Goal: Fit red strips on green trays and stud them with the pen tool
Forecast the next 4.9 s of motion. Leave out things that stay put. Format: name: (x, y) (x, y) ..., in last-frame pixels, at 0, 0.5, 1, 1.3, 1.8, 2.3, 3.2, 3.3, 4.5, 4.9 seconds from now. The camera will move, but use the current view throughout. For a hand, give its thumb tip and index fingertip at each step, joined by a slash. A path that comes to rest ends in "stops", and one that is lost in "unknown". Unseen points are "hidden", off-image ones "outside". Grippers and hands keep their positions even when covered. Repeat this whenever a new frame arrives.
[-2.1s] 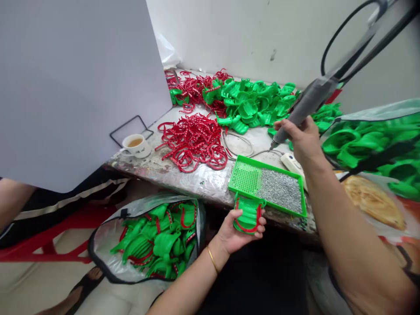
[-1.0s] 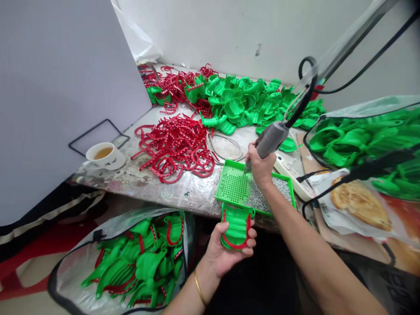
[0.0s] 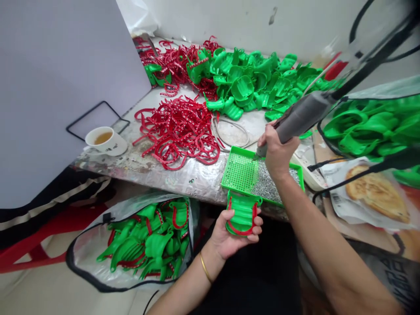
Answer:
gray pen-style electric screwdriver: (297, 121) (336, 176) (326, 184) (332, 194) (302, 128) (274, 127) (316, 142) (327, 175) (330, 240) (344, 166)
right hand: (267, 125)/(267, 127) (280, 177)/(282, 174) (278, 184)/(280, 184) (278, 191)/(280, 189) (272, 131)/(271, 132) (253, 130)/(253, 131) (273, 146)/(275, 147) (269, 176)/(272, 173) (263, 229)/(267, 227) (278, 170)/(281, 166)

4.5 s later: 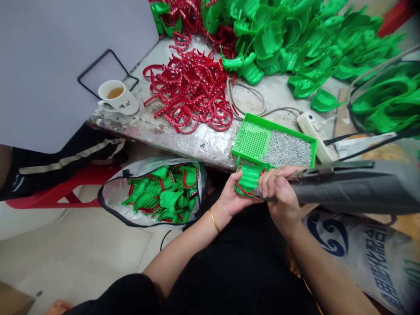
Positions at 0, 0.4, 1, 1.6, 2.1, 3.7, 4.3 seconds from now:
gray pen-style electric screwdriver: (341, 186) (408, 102) (305, 83) (350, 63) (312, 118) (369, 85) (417, 27)
green ribbed tray: (233, 63) (233, 63) (233, 63) (233, 63) (233, 63) (233, 63) (231, 54)
left hand: (243, 174)/(258, 174) (242, 173)/(265, 177) (241, 172)/(266, 177) (239, 172)/(265, 177) (241, 175)/(256, 176) (174, 193)/(164, 174) (243, 70)/(240, 61)
right hand: (274, 180)/(279, 178) (302, 125)/(305, 123) (278, 90)/(278, 93) (297, 82)/(296, 85) (261, 130)/(262, 129) (337, 78)/(336, 79) (349, 83)/(367, 62)

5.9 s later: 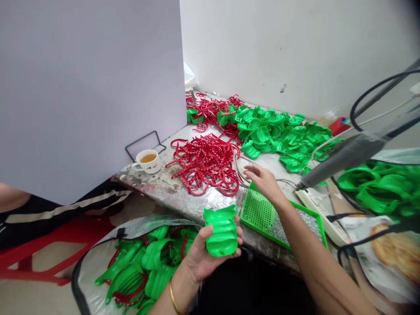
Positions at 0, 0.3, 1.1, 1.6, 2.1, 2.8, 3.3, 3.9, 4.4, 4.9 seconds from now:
green ribbed tray: (221, 231) (218, 231) (214, 228) (230, 246) (250, 243) (251, 249) (257, 254) (255, 254) (254, 253) (255, 257)
red U-shaped strip: hidden hidden (253, 153) (234, 243) (249, 244) (258, 256) (256, 257) (255, 254) (255, 254) (253, 261)
left hand: (215, 226)/(237, 220) (215, 228)/(229, 223) (207, 220)/(223, 219) (221, 225)/(241, 228) (247, 249)/(255, 230) (256, 279)/(256, 239) (257, 282)/(262, 238) (269, 285)/(262, 243) (266, 276)/(262, 246) (256, 266)/(268, 251)
right hand: (246, 174)/(242, 170) (235, 172)/(237, 172) (261, 160)/(261, 159) (229, 227)/(218, 223) (264, 235)/(262, 232) (262, 249)/(261, 243) (264, 248)/(262, 245) (263, 250)/(262, 249) (262, 251)/(262, 250) (265, 254)/(269, 247)

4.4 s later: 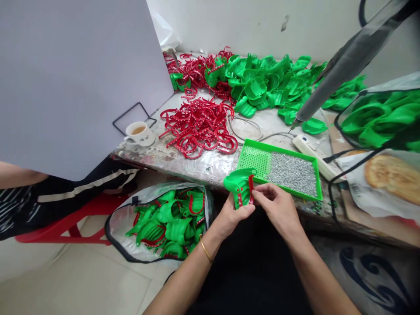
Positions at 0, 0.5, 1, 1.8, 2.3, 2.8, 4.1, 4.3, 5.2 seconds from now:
gray pen-style electric screwdriver: (336, 77) (336, 77) (336, 77) (345, 68) (321, 86) (294, 109) (323, 124) (320, 136) (322, 143)
green ribbed tray: (240, 187) (239, 189) (246, 194) (245, 194) (248, 193) stops
red U-shaped strip: (246, 194) (243, 198) (248, 203) (245, 204) (248, 203) stops
left hand: (254, 206)/(253, 187) (244, 199)/(257, 188) (241, 195)/(260, 186) (238, 194)/(260, 191) (242, 195)/(264, 193) (241, 194)/(264, 193) stops
right hand: (253, 191)/(254, 192) (255, 192)/(260, 188) (261, 196)/(267, 179) (313, 95)/(316, 89) (287, 104)/(286, 105) (272, 118)/(272, 118) (278, 143)/(280, 139) (276, 150)/(279, 147) (277, 158)/(280, 155)

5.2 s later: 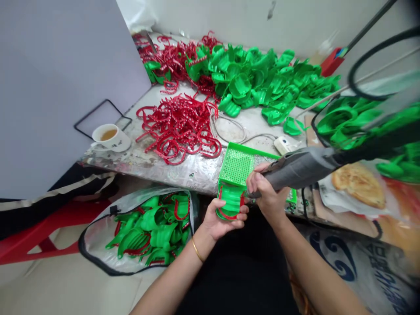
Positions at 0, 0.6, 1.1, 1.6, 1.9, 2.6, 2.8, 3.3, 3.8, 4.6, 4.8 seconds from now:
gray pen-style electric screwdriver: (295, 171) (279, 120) (276, 124) (294, 116) (302, 166) (291, 201) (293, 209) (324, 155) (278, 120) (280, 120) (275, 119)
left hand: (224, 203)/(246, 202) (224, 203)/(246, 201) (224, 204)/(246, 200) (224, 204)/(246, 201) (224, 205)/(243, 200) (225, 205)/(238, 200) (226, 204)/(239, 198) (223, 203)/(244, 200) stops
right hand: (256, 176)/(259, 172) (258, 125)/(259, 123) (257, 127)/(257, 127) (265, 124)/(266, 122) (253, 172)/(257, 167) (240, 204)/(244, 200) (241, 207)/(245, 204) (267, 163)/(270, 156) (257, 125)/(258, 123) stops

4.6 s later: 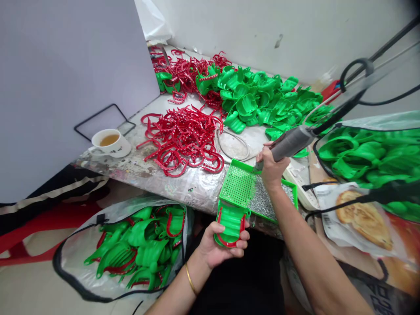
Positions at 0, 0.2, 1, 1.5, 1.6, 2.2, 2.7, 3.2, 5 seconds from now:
gray pen-style electric screwdriver: (287, 146) (282, 144) (279, 144) (286, 141) (282, 143) (277, 145) (292, 139) (274, 185) hidden
left hand: (223, 229)/(247, 226) (222, 230)/(247, 227) (223, 230)/(247, 226) (222, 230)/(247, 226) (223, 230)/(247, 226) (222, 230)/(247, 227) (221, 229)/(247, 226) (222, 229)/(239, 226) (153, 265)/(156, 230)
right hand: (263, 148)/(264, 145) (260, 146)/(262, 145) (257, 147)/(258, 146) (262, 145)/(262, 144) (259, 146)/(260, 144) (255, 147)/(256, 147) (264, 144)/(265, 143) (231, 190)/(234, 185) unknown

